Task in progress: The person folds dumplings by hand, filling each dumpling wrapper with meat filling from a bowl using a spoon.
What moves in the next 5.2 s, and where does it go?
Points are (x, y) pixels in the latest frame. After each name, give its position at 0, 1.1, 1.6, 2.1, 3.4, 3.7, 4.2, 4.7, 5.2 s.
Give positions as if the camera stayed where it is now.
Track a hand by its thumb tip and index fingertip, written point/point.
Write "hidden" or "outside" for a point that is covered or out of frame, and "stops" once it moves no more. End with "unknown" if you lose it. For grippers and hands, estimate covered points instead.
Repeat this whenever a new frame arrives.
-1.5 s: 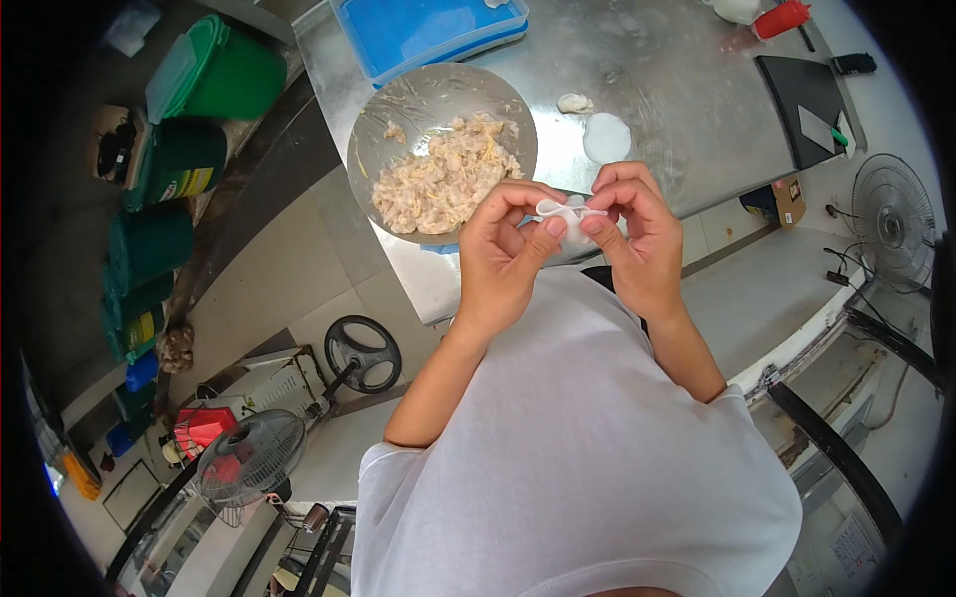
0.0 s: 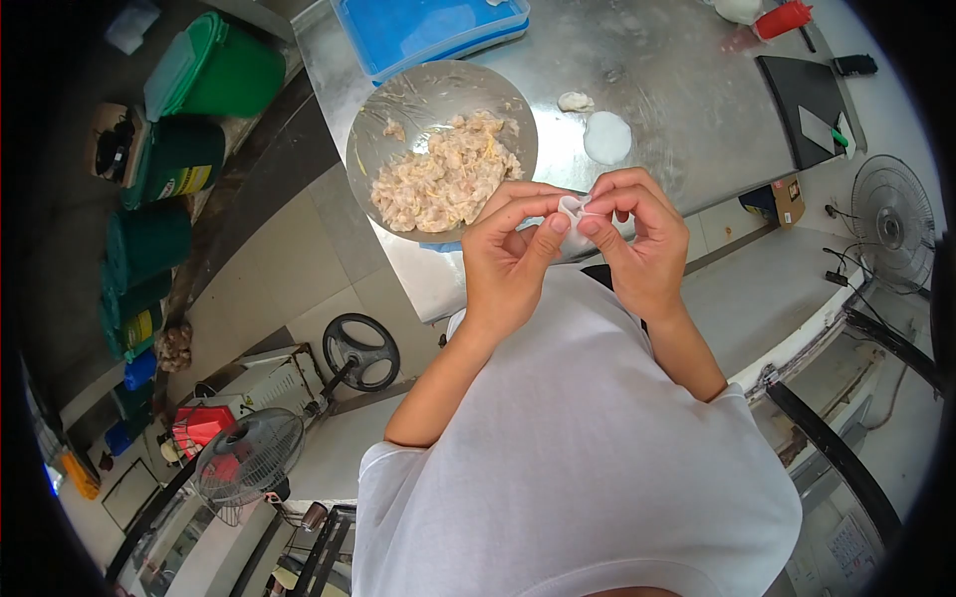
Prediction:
white dumpling: (578, 224) (578, 225) (577, 222) (573, 226) (564, 208) (578, 224) stops
left hand: (566, 218)/(572, 205) (560, 218)/(566, 204) (564, 215)/(567, 202) (538, 201)/(552, 185) (579, 239)/(550, 177) (589, 254)/(563, 196) (588, 272)/(573, 212) (605, 274)/(571, 194) (611, 264)/(591, 179)
right hand: (578, 219)/(593, 212) (573, 220)/(586, 204) (571, 221)/(585, 208) (567, 229)/(584, 210) (625, 213)/(626, 225) (598, 233)/(620, 244) (599, 235)/(618, 252) (615, 226)/(617, 242) (606, 208)/(594, 226)

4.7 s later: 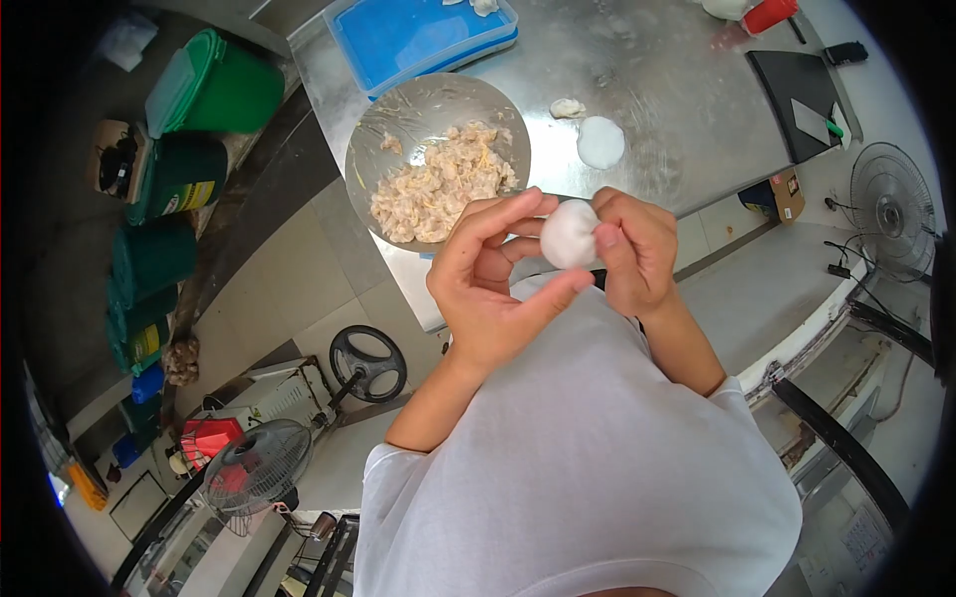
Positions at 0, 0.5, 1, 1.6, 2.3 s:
white dumpling: (571, 234) (571, 228) (501, 132) (450, 4) outside
left hand: (590, 275)/(552, 199) (597, 266)/(573, 184) (503, 138)/(497, 114) (459, 10)/outside (460, 2)/outside
right hand: (598, 228)/(603, 244) (591, 211)/(582, 229) (668, 129)/(659, 131) (654, 156)/(658, 157) (651, 152)/(656, 155)

